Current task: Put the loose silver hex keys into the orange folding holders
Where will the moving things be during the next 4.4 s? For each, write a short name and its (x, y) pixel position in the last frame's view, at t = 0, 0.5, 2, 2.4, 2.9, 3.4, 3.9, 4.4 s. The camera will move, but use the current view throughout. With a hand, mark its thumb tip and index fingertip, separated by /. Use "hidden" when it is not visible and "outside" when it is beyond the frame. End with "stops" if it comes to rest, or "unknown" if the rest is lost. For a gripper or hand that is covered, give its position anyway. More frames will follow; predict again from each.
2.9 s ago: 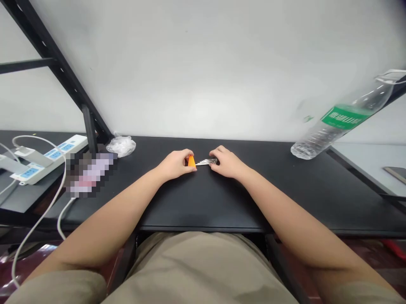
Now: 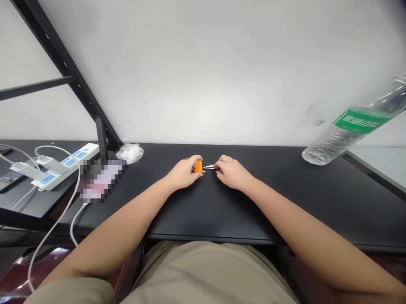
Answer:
silver hex key: hidden hidden hidden hidden hidden hidden (219, 173) (211, 168)
right hand: (218, 172)/(217, 172) (221, 176)/(216, 174) (221, 171)/(220, 171) (223, 176)/(222, 175) (221, 168)/(221, 171) (220, 170)/(215, 168) (225, 176)/(225, 176) (220, 170)/(216, 171)

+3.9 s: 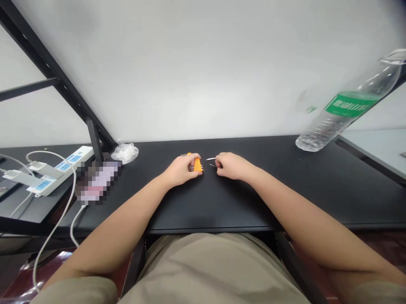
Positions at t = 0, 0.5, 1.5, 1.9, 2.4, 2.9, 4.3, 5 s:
silver hex key: (214, 166) (205, 162) (205, 164) hidden hidden hidden hidden hidden
right hand: (220, 169)/(220, 169) (214, 163)/(211, 165) (205, 169)/(205, 166) (208, 162)/(206, 164) (220, 164)/(220, 165) (220, 174)/(220, 174) (216, 160)/(213, 159) (219, 160)/(216, 159)

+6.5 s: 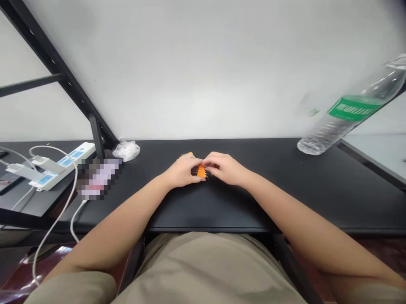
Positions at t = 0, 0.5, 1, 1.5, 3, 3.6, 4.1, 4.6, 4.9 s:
orange hex key holder: (201, 171) (204, 169) (201, 170) (202, 169) (205, 173) (208, 172) (219, 158) (226, 155) (226, 156)
bunch of silver hex keys: hidden hidden hidden hidden hidden hidden (214, 157) (221, 152) (222, 153)
bunch of silver hex keys: (183, 155) (183, 155) (183, 155) (183, 155) (183, 155) (183, 155) (193, 158) (193, 160) (197, 165)
left hand: (204, 179)/(206, 169) (207, 179)/(209, 165) (204, 179)/(206, 163) (206, 179)/(204, 164) (208, 180)/(208, 168) (211, 181)/(211, 166) (194, 166)/(194, 151) (190, 161)/(192, 154) (195, 166)/(193, 158)
right hand: (209, 167)/(204, 168) (207, 166)/(208, 171) (221, 157)/(216, 154) (221, 169)/(221, 170) (214, 167)/(212, 170) (211, 165)/(209, 166) (216, 155)/(219, 157) (225, 160)/(229, 159) (226, 160)/(231, 159)

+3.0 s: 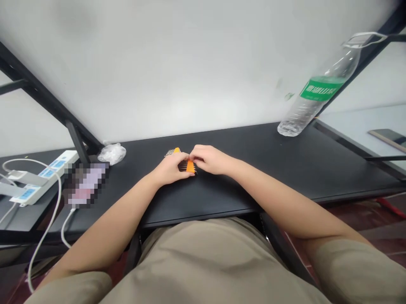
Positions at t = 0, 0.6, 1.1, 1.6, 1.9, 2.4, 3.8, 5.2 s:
orange hex key holder: (190, 167) (192, 167) (203, 151) (210, 148) (211, 148) (210, 148) hidden hidden
orange hex key holder: (177, 150) (177, 150) (174, 151) (175, 154) (178, 158) (180, 160) (181, 161) (183, 158)
bunch of silver hex keys: hidden hidden (197, 151) (205, 145) (206, 146) (205, 145) hidden (204, 144)
bunch of silver hex keys: (170, 153) (170, 153) (179, 154) (179, 157) (183, 161) (184, 163) (188, 159) (192, 165)
left hand: (193, 174)/(193, 162) (196, 174)/(195, 160) (180, 163)/(179, 148) (176, 158)/(177, 151) (181, 162)/(179, 154) (182, 165)/(181, 157) (183, 168)/(183, 159) (184, 165)/(186, 152)
right hand: (198, 161)/(196, 164) (193, 160)/(193, 160) (199, 149)/(203, 150) (210, 153)/(213, 151) (211, 153)/(216, 151) (204, 151)/(207, 146) (192, 161)/(193, 156) (192, 160)/(191, 159)

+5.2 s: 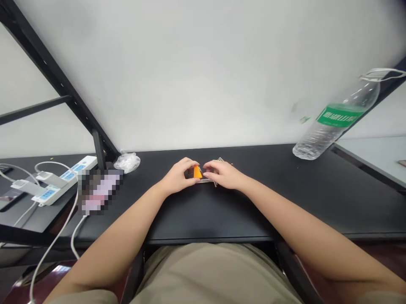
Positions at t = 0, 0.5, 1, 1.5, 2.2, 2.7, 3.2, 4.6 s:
orange hex key holder: hidden hidden hidden (220, 168) hidden hidden hidden (203, 156)
left hand: (199, 180)/(201, 167) (200, 184)/(204, 173) (192, 178)/(193, 170) (193, 179)/(193, 170) (194, 177)/(194, 168) (195, 178)/(194, 168) (193, 178)/(193, 168) (207, 163)/(208, 155)
right hand: (207, 176)/(205, 174) (204, 170)/(209, 176) (211, 170)/(218, 177) (219, 174)/(228, 179) (223, 173)/(215, 171) (217, 182)/(217, 182) (216, 172)/(214, 172) (203, 149)/(205, 157)

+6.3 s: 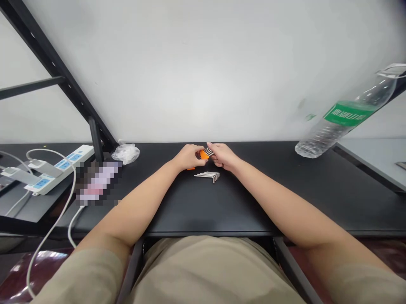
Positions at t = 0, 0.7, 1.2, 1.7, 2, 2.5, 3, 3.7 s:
bunch of silver hex keys: (209, 153) (218, 157) (225, 161) (225, 159) (225, 159) (225, 158) (224, 158) (220, 157)
left hand: (206, 161)/(203, 159) (199, 162)/(200, 160) stops
right hand: (208, 142)/(211, 153) (216, 144)/(223, 151) (217, 148)/(222, 153) (228, 147)/(229, 150) (228, 153)/(226, 153) (225, 153)/(222, 154) (232, 153)/(225, 151) (227, 157)/(219, 151)

